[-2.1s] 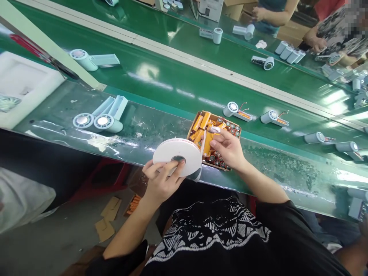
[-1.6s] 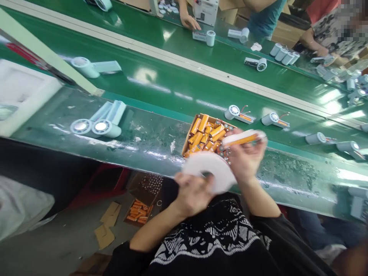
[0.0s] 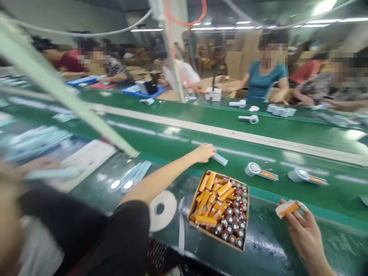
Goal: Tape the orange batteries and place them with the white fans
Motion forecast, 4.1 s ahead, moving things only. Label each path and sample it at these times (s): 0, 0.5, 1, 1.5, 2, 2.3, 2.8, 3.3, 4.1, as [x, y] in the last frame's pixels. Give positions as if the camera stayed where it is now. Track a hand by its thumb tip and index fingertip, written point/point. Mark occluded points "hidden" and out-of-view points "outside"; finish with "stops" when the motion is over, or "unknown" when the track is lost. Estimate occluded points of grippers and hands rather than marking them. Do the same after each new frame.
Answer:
white tape roll: [160, 209] [160, 209] [160, 209] [160, 209] [157, 209] [156, 227] [157, 217] [179, 219] [187, 212]
orange battery: [288, 209] [229, 160] [222, 166] [228, 182] stops
orange battery: hidden hidden hidden hidden hidden hidden hidden [207, 210] [215, 193]
white handheld fan: [214, 156] [217, 162] [219, 160] [221, 176] stops
left hand: [207, 157]/[208, 155] [217, 156]/[216, 157] [221, 154]/[221, 155] [182, 197]/[181, 186] [160, 229]/[162, 211] [156, 240]/[157, 231] [168, 231]/[164, 219] [174, 236]/[184, 223] [196, 229]/[195, 213]
right hand: [285, 209]/[291, 201] [228, 160]/[228, 152] [223, 166]/[222, 161] [238, 170]/[237, 171] [201, 231]/[199, 214] outside [204, 225]/[206, 221] [207, 213]/[208, 201] [210, 198]/[218, 174]

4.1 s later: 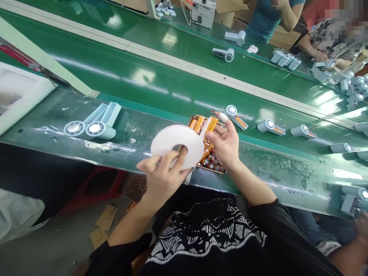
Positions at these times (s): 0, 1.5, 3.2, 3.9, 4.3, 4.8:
white tape roll: [178, 148] [147, 157] [133, 158] [163, 156] [148, 165] [151, 162]
orange battery: [210, 128] [250, 106] hidden [238, 117] stops
white handheld fan: [103, 125] [202, 103] hidden [231, 114] stops
left hand: [187, 161]/[187, 148] [194, 105]/[195, 107] [140, 171]/[141, 156] [158, 171]/[162, 164] [168, 174]/[161, 163] [158, 173]/[170, 162]
right hand: [204, 134]/[211, 115] [244, 111]/[254, 100] unknown

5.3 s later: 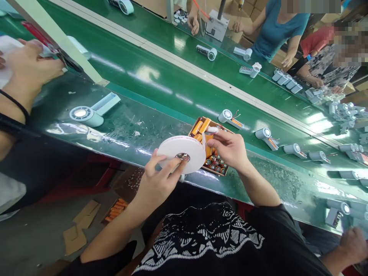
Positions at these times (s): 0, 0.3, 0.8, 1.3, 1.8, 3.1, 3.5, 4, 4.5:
white tape roll: [182, 155] [193, 156] [135, 148] [175, 141] stops
orange battery: [208, 146] [228, 141] [257, 143] [270, 162] [253, 132] [219, 108] [220, 110] [224, 113] [225, 113]
white handheld fan: [93, 112] [93, 112] [93, 112] [105, 108] [201, 103] [213, 109] [213, 110] [218, 112] [221, 111]
left hand: [177, 167]/[189, 158] [198, 168]/[198, 160] [144, 157]/[142, 147] [110, 113]/[103, 114] [194, 105]/[196, 107] [205, 112]/[206, 109] [208, 111]/[209, 110] [216, 111]/[215, 110] [219, 113]/[213, 110]
right hand: [207, 138]/[206, 135] [218, 142]/[229, 130] [253, 145]/[262, 138] [267, 164]/[274, 158] [251, 135]/[254, 124] [216, 112]/[215, 108] [217, 112]/[216, 111] [221, 114]/[219, 113] [222, 115]/[220, 113]

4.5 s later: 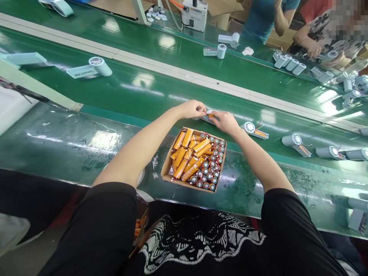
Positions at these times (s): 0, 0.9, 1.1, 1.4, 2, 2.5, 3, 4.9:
white tape roll: [140, 177] [140, 177] [120, 174] [140, 178] [152, 169] [158, 175] [165, 183] hidden
orange battery: [212, 116] [216, 119] [267, 139] stops
orange battery: hidden hidden hidden hidden [200, 148] [175, 165] [199, 163] [261, 169]
white handheld fan: [206, 116] [206, 115] [259, 135] stops
left hand: [205, 117]/[199, 115] [120, 187]/[121, 170] [122, 193]/[128, 175] [133, 193]/[134, 186] [154, 186]/[151, 175] [152, 188]/[165, 180] [169, 193]/[174, 190] unknown
right hand: [210, 119]/[208, 116] [211, 121]/[212, 121] [189, 142]/[189, 140] [158, 246]/[165, 232] [201, 148]/[197, 147] [175, 175]/[177, 160] [190, 177]/[197, 151] [252, 170]/[260, 161]

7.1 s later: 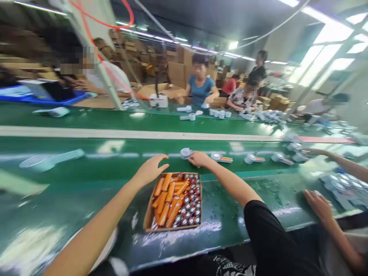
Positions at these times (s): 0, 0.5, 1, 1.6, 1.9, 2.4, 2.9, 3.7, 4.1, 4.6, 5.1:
white tape roll: [106, 247] [86, 248] [86, 245] [122, 229] [131, 227] [135, 221] [151, 205] [96, 230] stops
orange battery: hidden hidden hidden hidden [157, 193] [151, 206] [180, 185] [225, 178] [222, 178] [192, 150] [189, 158]
white handheld fan: [49, 160] [49, 160] [49, 160] [49, 160] [49, 160] [49, 160] [49, 160] [49, 160] [106, 152] [180, 159] [185, 157]
left hand: [167, 166]/[168, 160] [87, 273]/[94, 238] [118, 253]/[107, 246] [128, 248]/[127, 237] [126, 246]/[136, 232] [129, 242]/[146, 222] [153, 221]/[165, 204] [97, 196]/[95, 190] [117, 148]/[104, 156] [176, 162]/[177, 163] [183, 154]/[183, 155]

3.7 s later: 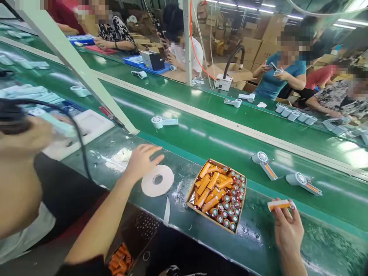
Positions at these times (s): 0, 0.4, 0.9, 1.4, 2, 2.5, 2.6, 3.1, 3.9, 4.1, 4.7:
white tape roll: [158, 180] [158, 180] [158, 180] [158, 180] [158, 180] [163, 178] [174, 181] [162, 183] [185, 191] [186, 191] [212, 201]
orange battery: [280, 205] [280, 205] [250, 152] [240, 157] hidden hidden hidden [252, 194] [252, 194] [252, 194] hidden
orange battery: hidden hidden hidden hidden hidden hidden hidden hidden [213, 184] [210, 188] [247, 183]
white handheld fan: [163, 122] [175, 124] [229, 154] [236, 155] [237, 156] [244, 164] [245, 172] stops
left hand: [162, 154]/[162, 149] [184, 122]/[173, 125] [222, 153]/[222, 154] [232, 148]/[230, 149] [206, 165]/[208, 158] [163, 189]/[165, 179] [174, 191]/[175, 181] [178, 195]/[171, 178] [178, 201]/[190, 193] [178, 201]/[190, 194] [232, 228]/[223, 206]
right hand: [276, 207]/[286, 201] [272, 206]/[277, 198] [245, 155]/[249, 147] [236, 160]/[234, 156] [234, 162]/[233, 159] [238, 166]/[239, 162] [228, 176]/[228, 168] [196, 250]/[201, 248] [209, 194]/[209, 177] [206, 198]/[208, 183] [246, 181]/[259, 172]

